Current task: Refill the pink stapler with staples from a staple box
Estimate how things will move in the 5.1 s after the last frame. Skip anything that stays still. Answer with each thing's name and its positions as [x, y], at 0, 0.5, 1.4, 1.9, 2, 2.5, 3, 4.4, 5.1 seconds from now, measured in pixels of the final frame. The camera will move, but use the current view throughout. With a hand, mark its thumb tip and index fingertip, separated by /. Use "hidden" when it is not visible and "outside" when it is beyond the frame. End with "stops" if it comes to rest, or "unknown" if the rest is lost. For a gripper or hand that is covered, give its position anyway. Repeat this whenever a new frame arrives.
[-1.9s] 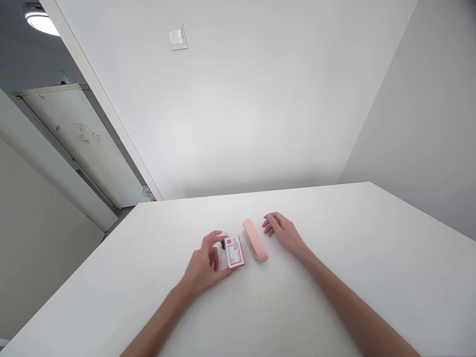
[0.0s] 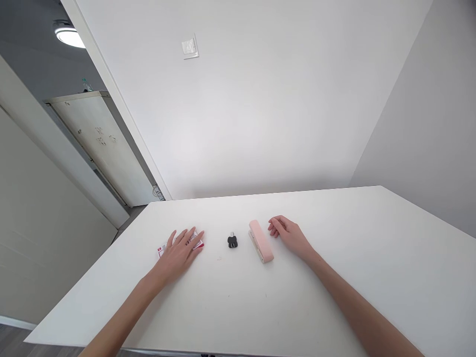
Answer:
black binder clips: [232, 241] [232, 241] [202, 232] [196, 232] stops
left hand: [200, 248]/[205, 234] [230, 250]/[230, 231] [203, 231]/[203, 222] [226, 235]/[227, 223] [233, 239]/[236, 231] [246, 245]/[248, 242] [246, 245]/[242, 250] [249, 253]/[254, 253] [246, 248]/[247, 253]
right hand: [274, 219]/[270, 226] [272, 219]/[270, 227] [270, 223]/[268, 228] [259, 241]/[257, 232] [259, 246]/[255, 234] [255, 245]/[252, 239] [254, 245]/[252, 243] [253, 241]/[250, 242] [255, 239]/[249, 239]

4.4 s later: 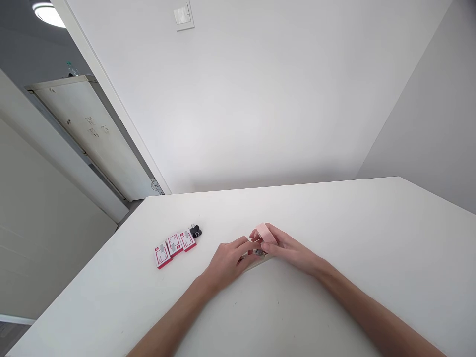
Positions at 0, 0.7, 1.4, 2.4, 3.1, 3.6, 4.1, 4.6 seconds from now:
pink stapler: [263, 242] [262, 248] [263, 248] [262, 246] [262, 236] [267, 224] [269, 223] [243, 220]
silver strip of staples: hidden hidden [231, 258] [222, 245] [234, 246] [222, 238] stops
left hand: [256, 254]/[260, 254] [253, 250]/[253, 255] [247, 257]/[243, 257] [232, 237]/[233, 238] [246, 249]/[246, 242] [230, 235]/[225, 222] [226, 235]/[224, 228] [229, 237]/[220, 236]
right hand: [262, 243]/[257, 243] [264, 242]/[256, 240] [266, 239]/[258, 237] [264, 237]/[258, 236] [261, 238]/[257, 230] [271, 230]/[268, 208] [274, 227]/[272, 213] [266, 241]/[263, 215]

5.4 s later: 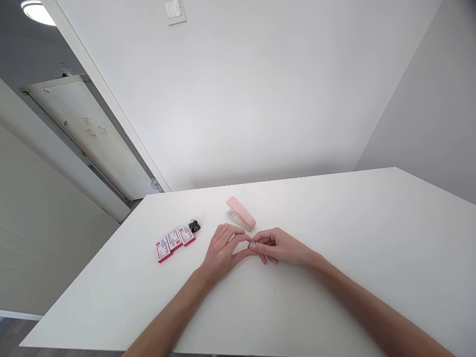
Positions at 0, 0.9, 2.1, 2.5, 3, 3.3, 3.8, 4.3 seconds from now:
pink stapler: [240, 213] [222, 215] [203, 213] stops
red and white staple box: [174, 240] [174, 240] [247, 236] [259, 233] [255, 229] [250, 225] stops
left hand: [255, 250]/[251, 242] [231, 222]/[225, 211] [257, 254]/[240, 226] [251, 228]/[251, 223] [251, 227]/[243, 221] [245, 221]/[240, 218] [243, 223]/[239, 223] [247, 226]/[238, 226]
right hand: [252, 247]/[255, 259] [274, 213]/[270, 221] [265, 241]/[260, 246] [269, 236]/[268, 245] [272, 229]/[269, 238] [273, 223]/[267, 230] [273, 228]/[268, 235] [270, 227]/[266, 235]

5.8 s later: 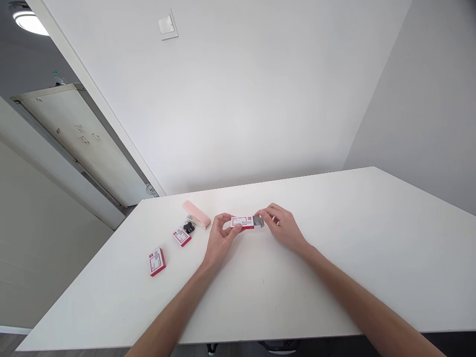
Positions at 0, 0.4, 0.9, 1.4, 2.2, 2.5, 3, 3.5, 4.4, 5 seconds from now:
red and white staple box: [242, 223] [244, 223] [250, 228] [211, 241] [174, 251] stops
left hand: [240, 223]/[233, 219] [241, 225]/[236, 216] [250, 234]/[250, 218] [209, 251]/[207, 235] [232, 256]/[235, 250] [246, 238]/[241, 240] stops
right hand: [262, 211]/[256, 220] [258, 215]/[252, 216] [256, 225]/[248, 221] [262, 213]/[256, 215] stops

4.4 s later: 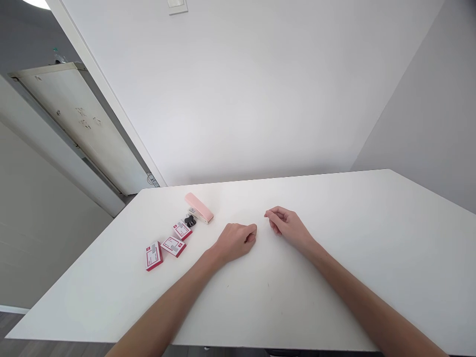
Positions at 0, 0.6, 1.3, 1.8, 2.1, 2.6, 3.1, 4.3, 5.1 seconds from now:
pink stapler: [199, 207] [199, 207] [199, 207] [199, 207] [199, 207] [199, 207] [202, 207] [222, 222] [246, 238]
left hand: [247, 237]/[245, 241] [248, 238]/[245, 241] [248, 237]/[246, 241] [248, 237]/[246, 241] [248, 237]/[246, 241] [240, 226]/[238, 233] [200, 197]/[190, 189] [214, 196]/[216, 201] [232, 205]/[236, 220]
right hand: [267, 213]/[267, 221] [267, 213]/[268, 221] [267, 213]/[267, 221] [267, 213]/[267, 221] [267, 213]/[267, 221] [267, 213]/[267, 221] [268, 212]/[267, 220] [268, 212]/[267, 220] [254, 250]/[251, 224]

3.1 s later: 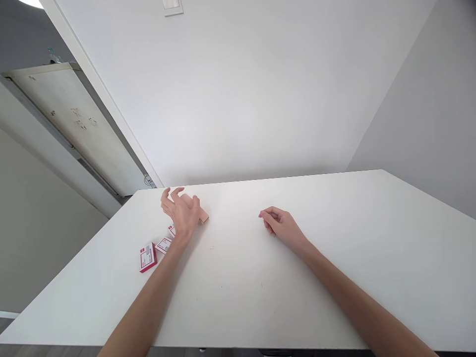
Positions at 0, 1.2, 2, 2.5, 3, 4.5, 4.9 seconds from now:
pink stapler: [196, 208] [217, 224] [240, 239] [252, 228] [256, 223] [265, 223] [265, 225]
left hand: [195, 199]/[184, 190] [209, 198]/[211, 202] [226, 206]/[229, 221] [230, 221]/[240, 226] [249, 226]/[244, 228] [256, 234]/[251, 230] [255, 235]/[254, 229]
right hand: [261, 213]/[261, 220] [261, 213]/[261, 220] [247, 251]/[245, 225] [254, 233]/[250, 227] [252, 226]/[251, 221] [268, 209]/[264, 208] [286, 198]/[287, 197]

